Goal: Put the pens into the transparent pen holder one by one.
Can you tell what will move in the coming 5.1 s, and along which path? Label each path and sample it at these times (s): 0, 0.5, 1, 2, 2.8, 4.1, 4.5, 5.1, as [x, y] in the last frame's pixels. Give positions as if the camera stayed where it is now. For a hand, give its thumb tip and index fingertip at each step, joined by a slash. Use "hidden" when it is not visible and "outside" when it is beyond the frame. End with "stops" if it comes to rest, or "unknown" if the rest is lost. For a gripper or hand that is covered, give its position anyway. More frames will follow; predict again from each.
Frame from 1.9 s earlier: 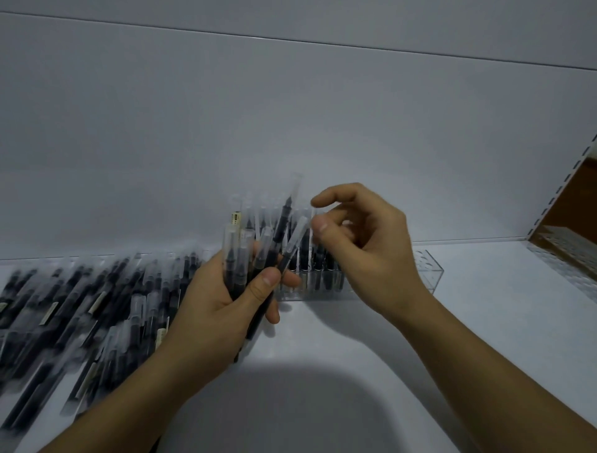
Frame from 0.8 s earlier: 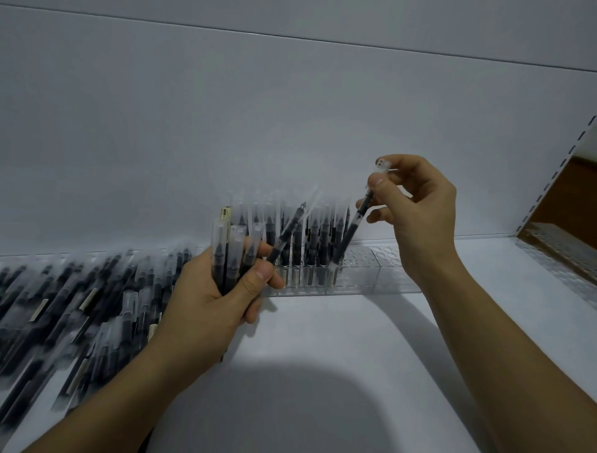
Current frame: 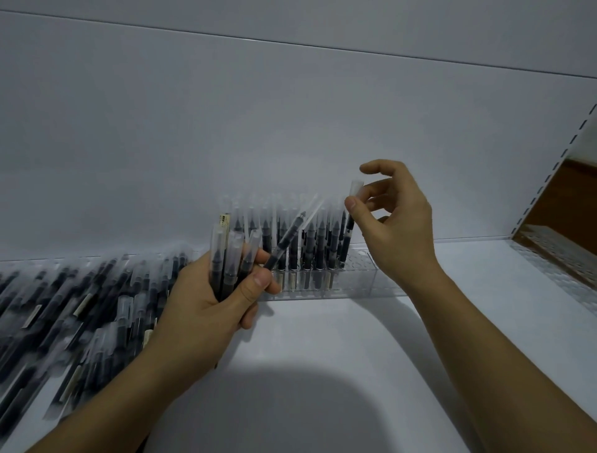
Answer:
small bunch of black pens: [227, 276] [227, 275] [227, 276] [227, 278] [234, 287] [232, 289] [234, 289] [227, 288]
black pen with clear cap: [347, 234] [344, 240] [341, 248] hidden hidden hidden hidden hidden
black pen with clear cap: [282, 247] [280, 244] [280, 244] [294, 243] [362, 219] [349, 238] [346, 244] hidden
right hand: [349, 197]/[364, 169] [343, 203]/[353, 189] [345, 206]/[347, 200] [318, 203]/[321, 176] [363, 183]/[381, 163] [349, 192]/[356, 194] [345, 198]/[353, 203] [292, 247]/[279, 227]

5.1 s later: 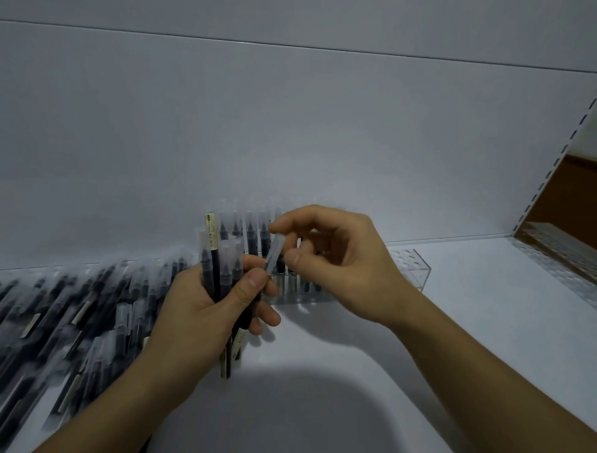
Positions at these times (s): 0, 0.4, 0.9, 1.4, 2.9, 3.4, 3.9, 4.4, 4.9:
small bunch of black pens: [225, 293] [225, 294] [240, 293] [250, 290] [257, 289] [249, 282] [246, 283] [255, 290] [253, 290]
black pen with clear cap: [255, 297] [279, 273] [331, 216] [389, 196] [350, 242] hidden hidden hidden hidden
black pen with clear cap: hidden hidden hidden [273, 286] [283, 296] [272, 289] [284, 277] [336, 243] [371, 219]
black pen with clear cap and yellow label: [216, 268] [217, 273] [229, 269] [244, 274] [257, 282] [247, 275] [247, 275] [261, 276] [260, 266]
left hand: [258, 273]/[268, 270] [253, 267]/[274, 281] [275, 304]/[259, 285] [266, 290]/[277, 275] [270, 295]/[284, 291] [263, 279]/[279, 291] [262, 282]/[281, 286] [271, 290]/[271, 299] [269, 286]/[277, 285]
right hand: [291, 251]/[277, 230] [304, 218]/[308, 224] [357, 181]/[351, 167] [409, 165]/[402, 146] [349, 215]/[347, 217] [341, 208]/[336, 187] [294, 239]/[294, 201] [360, 186]/[379, 164] [381, 180]/[394, 165]

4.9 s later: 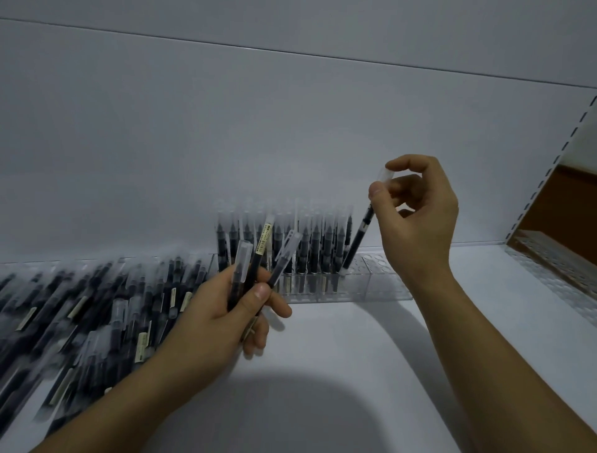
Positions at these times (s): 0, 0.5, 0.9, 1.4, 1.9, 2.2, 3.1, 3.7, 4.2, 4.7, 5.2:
small bunch of black pens: [247, 289] [245, 290] [245, 291] [244, 289] [239, 282] [234, 280] [238, 284] [235, 286] [233, 284] [232, 284] [225, 284]
black pen with clear cap: [365, 222] [358, 225] [350, 240] [349, 247] hidden hidden hidden hidden hidden hidden hidden
black pen with clear cap: [271, 285] [272, 289] [272, 289] [271, 287] [265, 278] [266, 280] [373, 219] [357, 235] [352, 248] [350, 253] hidden
black pen with clear cap and yellow label: [255, 265] [254, 266] [255, 265] [253, 263] [242, 261] [242, 261] [266, 258] [276, 262] [271, 262] [271, 262] [271, 271]
black pen with clear cap: [234, 296] [235, 297] [234, 299] [236, 296] [228, 290] [227, 289] [223, 286] [220, 286] [217, 284] stops
left hand: [263, 285]/[271, 284] [262, 286]/[273, 292] [263, 286]/[273, 293] [262, 285]/[274, 289] [260, 277]/[271, 281] [255, 276]/[274, 275] [255, 275]/[263, 275] [259, 281]/[263, 274] [257, 277]/[258, 272] [257, 278]/[258, 273] [260, 281]/[261, 272]
right hand: [375, 184]/[388, 171] [361, 192]/[370, 174] [352, 204]/[359, 201] [355, 204]/[357, 204] [287, 241]/[293, 216] [287, 240]/[295, 215] [383, 184]/[392, 168] [360, 204]/[366, 184] [357, 218]/[358, 198] [355, 224]/[356, 209] [287, 267]/[278, 258]

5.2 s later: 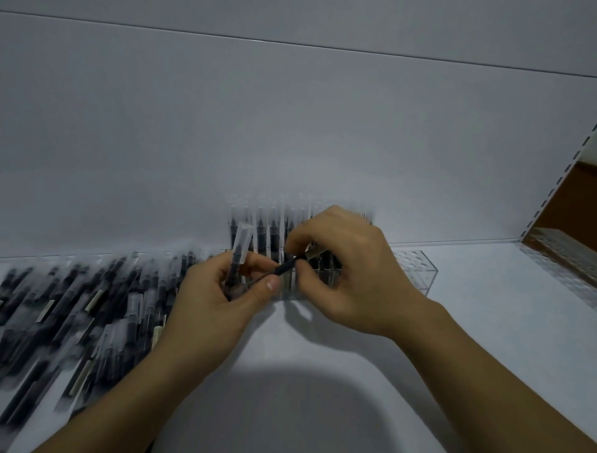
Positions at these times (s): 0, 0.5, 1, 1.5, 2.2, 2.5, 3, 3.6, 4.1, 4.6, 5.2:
black pen with clear cap and yellow label: [286, 266] [291, 264] [349, 213] [396, 200] [376, 229] [375, 233] [372, 237] hidden hidden hidden hidden
black pen with clear cap: [230, 278] [223, 273] [265, 275] [274, 287] [276, 288] [276, 288] [275, 289] [280, 281] [376, 224] [389, 218] [378, 230]
left hand: [274, 277]/[276, 268] [273, 266]/[266, 258] [266, 276]/[286, 265] [282, 289]/[289, 269] [281, 291]/[291, 270] [283, 291]/[292, 269] [283, 291]/[284, 264] [284, 288]/[284, 276] [281, 311]/[288, 267] [272, 310]/[287, 273] [272, 311]/[286, 274]
right hand: [302, 263]/[293, 254] [303, 271]/[296, 256] [342, 203]/[329, 190] [405, 180]/[406, 171] [380, 212]/[382, 199] [379, 214]/[380, 203] [395, 202]/[396, 182] [291, 248]/[301, 220] [381, 188]/[392, 166] [398, 181]/[411, 164] [381, 196]/[387, 182]

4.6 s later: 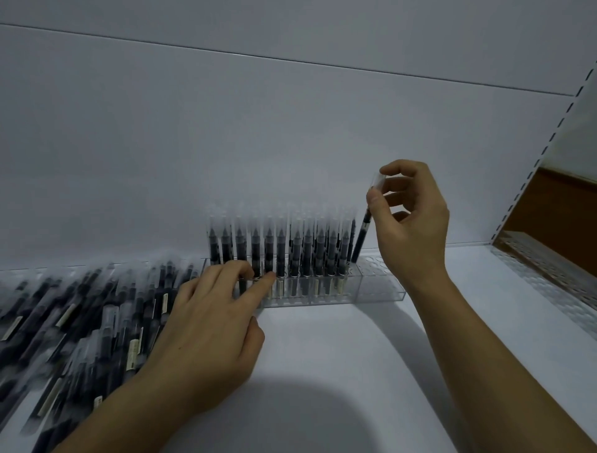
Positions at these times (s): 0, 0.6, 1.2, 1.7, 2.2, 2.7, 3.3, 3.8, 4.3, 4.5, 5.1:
black pen with clear cap: [365, 225] [355, 237] [351, 245] hidden hidden hidden hidden hidden hidden hidden hidden
left hand: [252, 319]/[268, 281] [252, 319]/[267, 281] [255, 325]/[265, 280] [267, 325]/[260, 267] [40, 352]/[20, 320] outside [28, 344]/outside [24, 326]/outside [19, 315]/outside outside [7, 266]/outside
right hand: [372, 190]/[384, 173] [357, 204]/[362, 190] [354, 209]/[357, 208] [320, 228]/[314, 222] [228, 283]/[220, 277] [100, 349]/[102, 358] [103, 356]/[106, 363] [102, 355]/[104, 362] stops

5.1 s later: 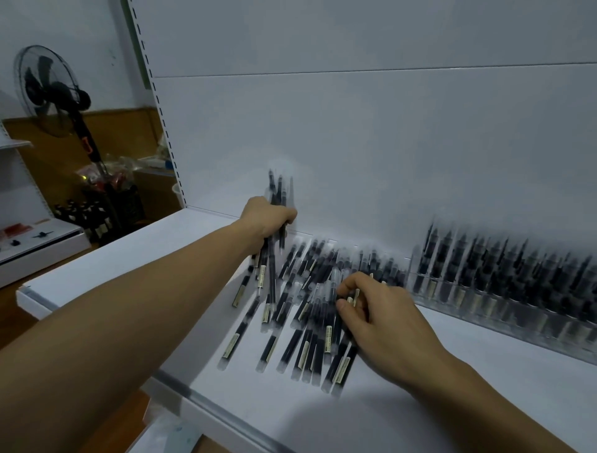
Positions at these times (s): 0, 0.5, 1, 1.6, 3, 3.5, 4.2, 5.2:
large bunch of black pens: [273, 229] [285, 157] [386, 193] [421, 224] [484, 256] [508, 255] [530, 257] [505, 280]
black pen with clear cap: hidden hidden [347, 176] [375, 195] [457, 230] [528, 233] outside outside
left hand: [289, 223]/[283, 219] [303, 141]/[292, 138] [388, 177]/[374, 179] [429, 207]/[438, 210] [512, 280]/[496, 234] [555, 295]/[519, 242] [527, 284]/[526, 255] [509, 267]/[486, 245]
right hand: [339, 300]/[337, 300] [361, 265]/[352, 272] [448, 242]/[413, 271] [457, 267]/[440, 305] [566, 225]/[553, 237] [514, 241]/[521, 244] outside outside

